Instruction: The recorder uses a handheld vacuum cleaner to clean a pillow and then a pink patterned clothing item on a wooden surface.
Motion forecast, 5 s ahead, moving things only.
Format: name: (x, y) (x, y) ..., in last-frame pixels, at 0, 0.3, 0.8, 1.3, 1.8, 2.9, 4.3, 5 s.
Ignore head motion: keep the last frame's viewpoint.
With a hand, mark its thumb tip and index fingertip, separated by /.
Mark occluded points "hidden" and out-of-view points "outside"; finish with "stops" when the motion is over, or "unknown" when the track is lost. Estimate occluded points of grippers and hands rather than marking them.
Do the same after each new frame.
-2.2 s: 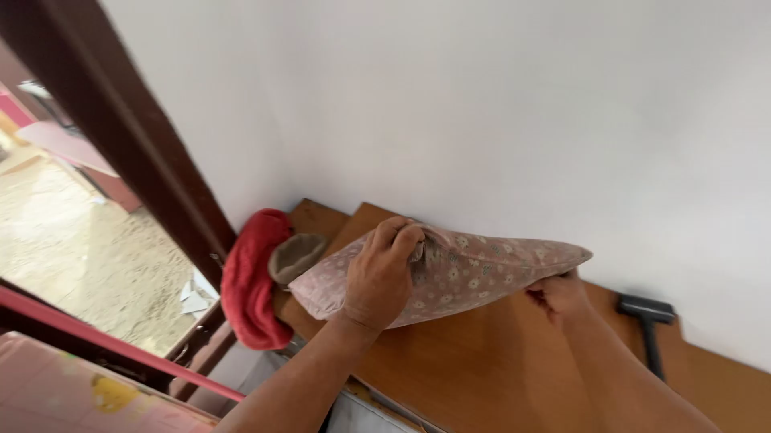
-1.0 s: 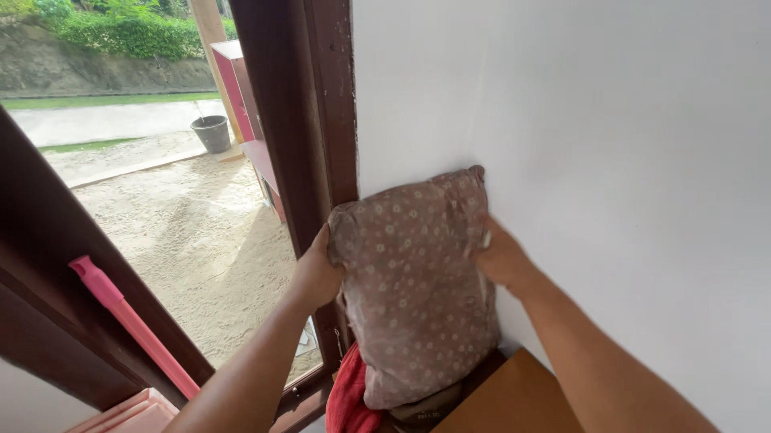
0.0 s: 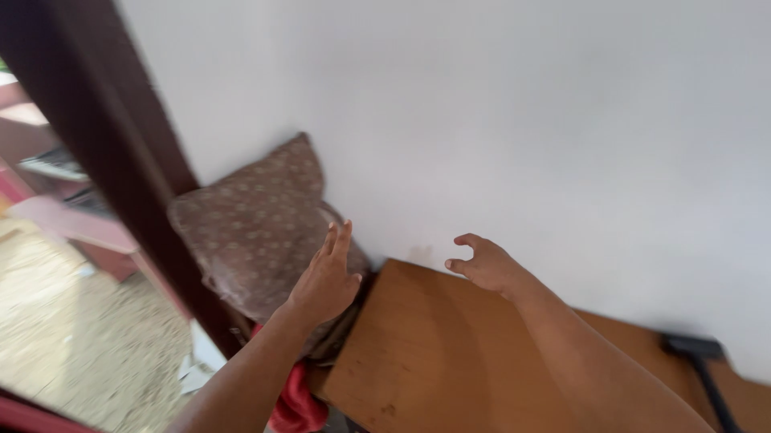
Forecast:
left hand: (355, 278)/(343, 221) (512, 330)/(516, 272) outside outside outside outside outside outside
right hand: (449, 265)/(459, 244) (647, 392)/(668, 371) outside outside outside outside outside unknown

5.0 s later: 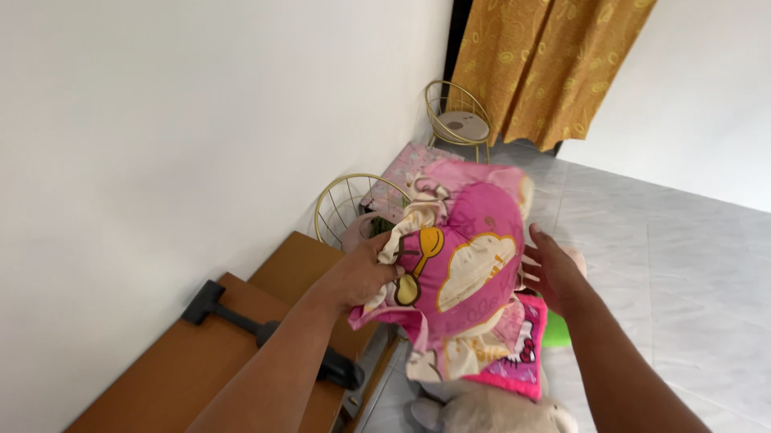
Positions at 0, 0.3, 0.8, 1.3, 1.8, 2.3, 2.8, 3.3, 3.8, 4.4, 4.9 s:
pink patterned ruffled cushion: (458, 267) (505, 292) (503, 299) (453, 302) (222, 341) outside outside outside outside outside outside
black handheld vacuum cleaner: (275, 337) (275, 337) (275, 337) (275, 337) (275, 337) (275, 337) (290, 370) (273, 382) outside outside outside
left hand: (404, 272)/(412, 244) (452, 275)/(461, 248) (463, 281)/(467, 258) (375, 297)/(371, 284) (155, 415)/(158, 398) outside outside outside outside outside outside
right hand: (537, 230)/(529, 239) (477, 273)/(492, 227) (577, 271)/(558, 279) (524, 269)/(492, 283) (279, 325)/(274, 319) (186, 410)/(212, 405) (323, 375)/(334, 348) (305, 369)/(327, 351) outside/(204, 421) outside outside

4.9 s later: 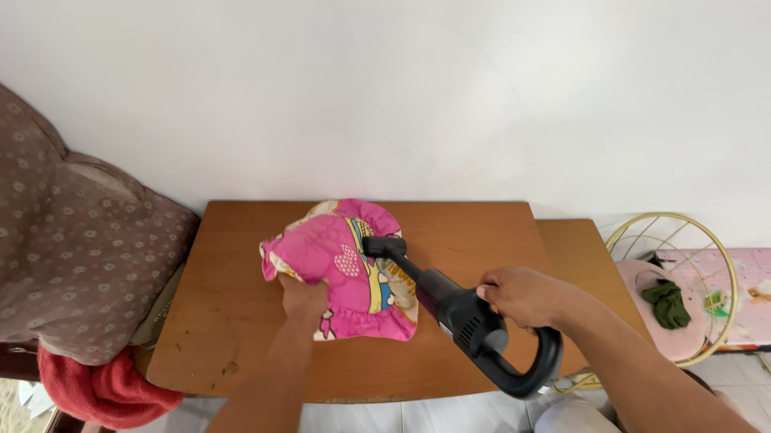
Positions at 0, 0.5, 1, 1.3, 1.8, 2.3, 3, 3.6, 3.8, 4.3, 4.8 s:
pink patterned ruffled cushion: (345, 267) (337, 266) (331, 271) (329, 275) (328, 276) (339, 279) (334, 285) (335, 293) (335, 293) (349, 300) (348, 304)
black handheld vacuum cleaner: (455, 309) (434, 306) (396, 281) (391, 284) (389, 276) (413, 287) (373, 281) (365, 287) (359, 286) (367, 285) (365, 290)
left hand: (327, 284)/(278, 270) (340, 282)/(311, 276) (339, 293)/(326, 287) (348, 299)/(324, 311) (294, 277)/(241, 290) (296, 278)/(286, 261) (324, 303)/(294, 276) (321, 316)/(294, 286) (321, 317)/(292, 286) (329, 320)/(305, 289) (330, 318)/(304, 292)
right hand: (483, 289)/(487, 305) (459, 289)/(461, 303) (415, 281)/(424, 292) (416, 277)/(434, 299) (417, 268)/(425, 277) (439, 269)/(435, 260) (395, 266)/(404, 264) (388, 272)/(392, 268) (383, 274)/(388, 271) (397, 272)/(397, 271) (396, 283)/(390, 273)

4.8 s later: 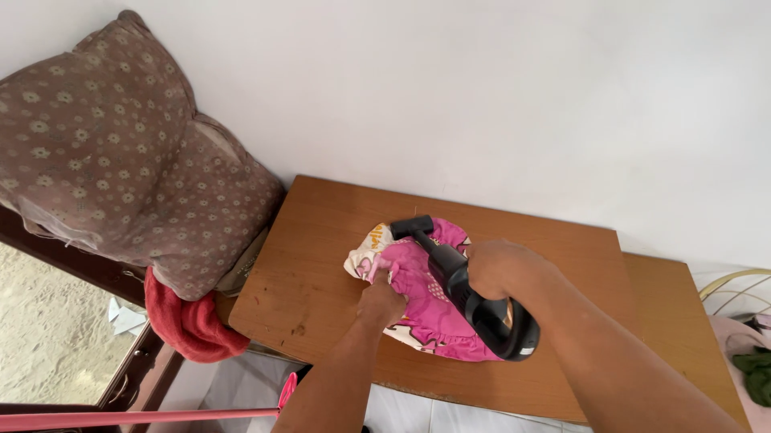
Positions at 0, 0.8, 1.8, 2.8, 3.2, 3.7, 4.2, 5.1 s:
black handheld vacuum cleaner: (458, 278) (478, 274) (480, 277) (474, 268) (505, 282) (493, 271) (486, 277) (476, 274)
left hand: (406, 298)/(383, 268) (406, 300)/(383, 270) (411, 300)/(386, 284) (434, 305)/(403, 298) (441, 307)/(417, 307) (443, 313)/(419, 311) (423, 310)/(400, 293) (385, 289)/(395, 267)
right hand: (488, 278)/(479, 266) (503, 268)/(502, 264) (512, 272)/(510, 269) (498, 276)/(498, 274) (547, 284)/(546, 290) (519, 268)/(520, 265) (516, 276)/(512, 274) (508, 274)/(502, 267)

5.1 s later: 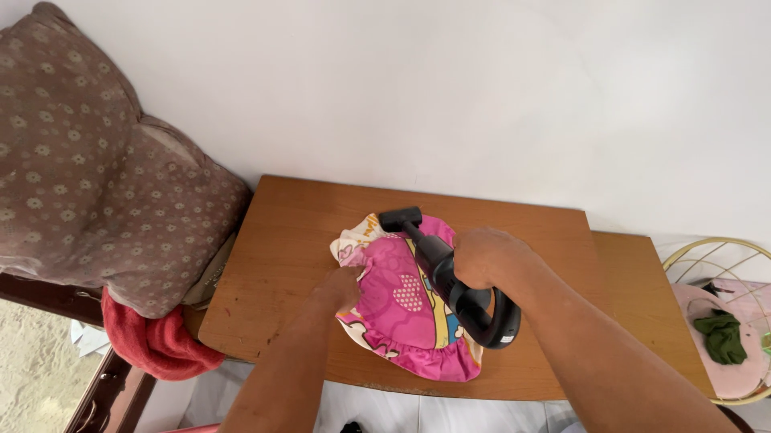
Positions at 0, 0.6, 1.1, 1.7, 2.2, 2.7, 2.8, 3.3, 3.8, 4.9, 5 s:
pink patterned ruffled cushion: (404, 295) (397, 298) (388, 297) (381, 295) (390, 304) (388, 306) (388, 307) (385, 300) (383, 298) (385, 297) (379, 300)
black handheld vacuum cleaner: (442, 269) (443, 272) (433, 271) (426, 263) (444, 285) (429, 265) (436, 268) (435, 282) (421, 281) (423, 269) (419, 264)
left hand: (355, 291)/(364, 266) (344, 278)/(348, 254) (361, 299)/(335, 330) (363, 293)/(346, 286) (373, 296)/(358, 291) (367, 303)/(335, 310) (365, 300)/(326, 304) (359, 287)/(324, 299) (395, 314)/(355, 324) (379, 307)/(370, 318) (378, 311)/(373, 321)
right hand: (472, 267)/(467, 260) (464, 258)/(469, 254) (463, 265)/(461, 267) (453, 265)/(447, 258) (475, 272)/(479, 279) (455, 269)/(450, 262) (462, 266)/(460, 260) (467, 274)/(458, 273) (448, 281)/(447, 280) (447, 271)/(446, 267) (438, 265)/(439, 264)

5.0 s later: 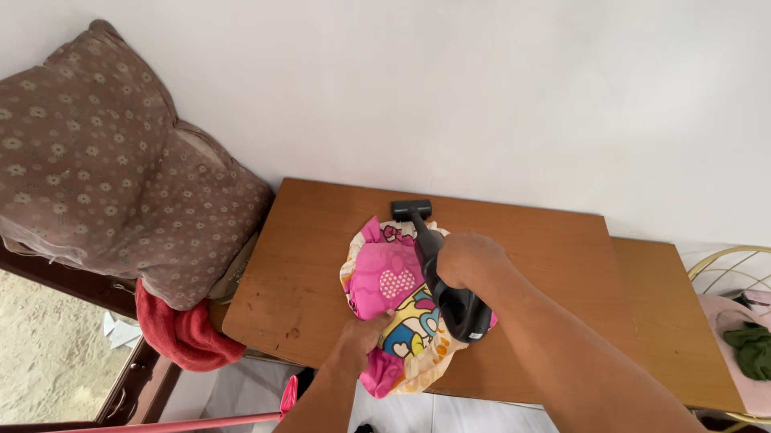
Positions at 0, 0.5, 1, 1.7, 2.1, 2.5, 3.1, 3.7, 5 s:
pink patterned ruffled cushion: (395, 298) (392, 298) (413, 321) (425, 310) (412, 311) (407, 296) (401, 299) (404, 300) (393, 303)
black handheld vacuum cleaner: (435, 262) (428, 280) (434, 262) (485, 285) (464, 279) (467, 276) (487, 266) (472, 285) (449, 273)
left hand: (393, 309)/(389, 320) (380, 311)/(342, 290) (394, 315)/(373, 280) (388, 293)/(356, 271) (422, 343)/(401, 388) (391, 294)/(384, 300) (373, 292)/(369, 294) (379, 288)/(370, 294) (393, 301)/(347, 303)
right hand: (454, 263)/(454, 264) (457, 275)/(453, 274) (449, 266)/(449, 261) (524, 280)/(518, 283) (491, 277)/(491, 279) (494, 280)/(493, 283) (516, 262)/(518, 261) (505, 272)/(511, 277) (473, 279)/(470, 278)

